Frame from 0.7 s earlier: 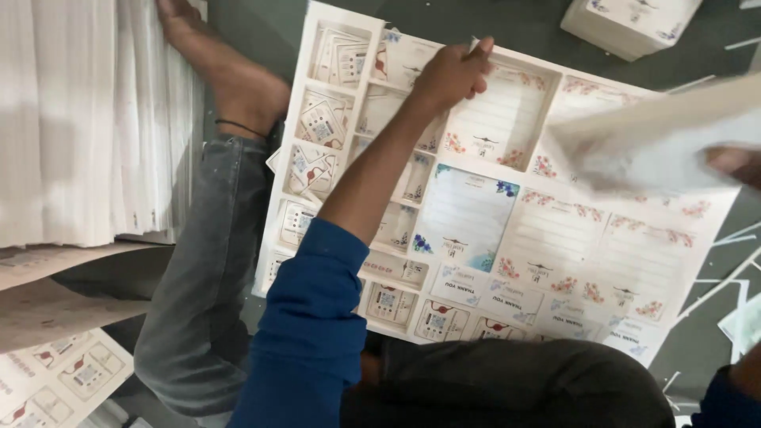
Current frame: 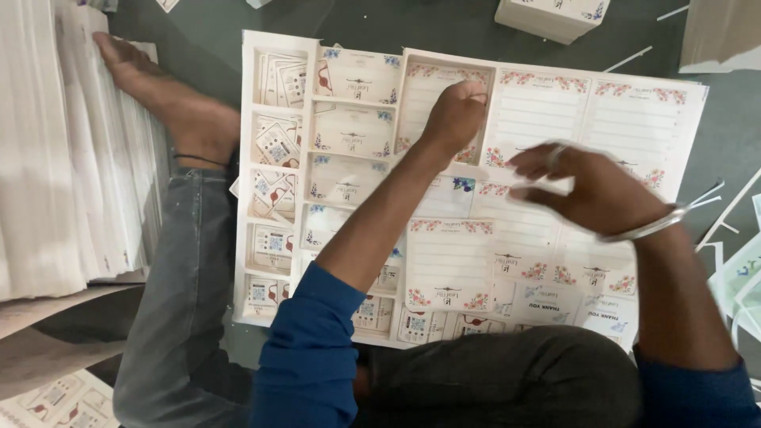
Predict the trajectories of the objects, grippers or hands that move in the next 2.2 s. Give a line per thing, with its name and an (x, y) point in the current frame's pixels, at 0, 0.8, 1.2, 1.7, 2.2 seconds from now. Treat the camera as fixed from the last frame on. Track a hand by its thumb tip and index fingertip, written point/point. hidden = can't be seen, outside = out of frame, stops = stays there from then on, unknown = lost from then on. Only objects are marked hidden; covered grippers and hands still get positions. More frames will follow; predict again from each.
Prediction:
two-card-wide stack of pink floral card sheets: (589, 128) (598, 122) (601, 129) (605, 126) (613, 131)
left hand: (484, 104)/(498, 92) (543, 88)/(539, 76) (542, 114)/(550, 90) (537, 121)/(551, 102) (525, 44)/(538, 89)
right hand: (515, 202)/(517, 178) (572, 53)/(588, 54) (575, 63)/(593, 70) (585, 92)/(604, 61) (545, 140)/(581, 102)

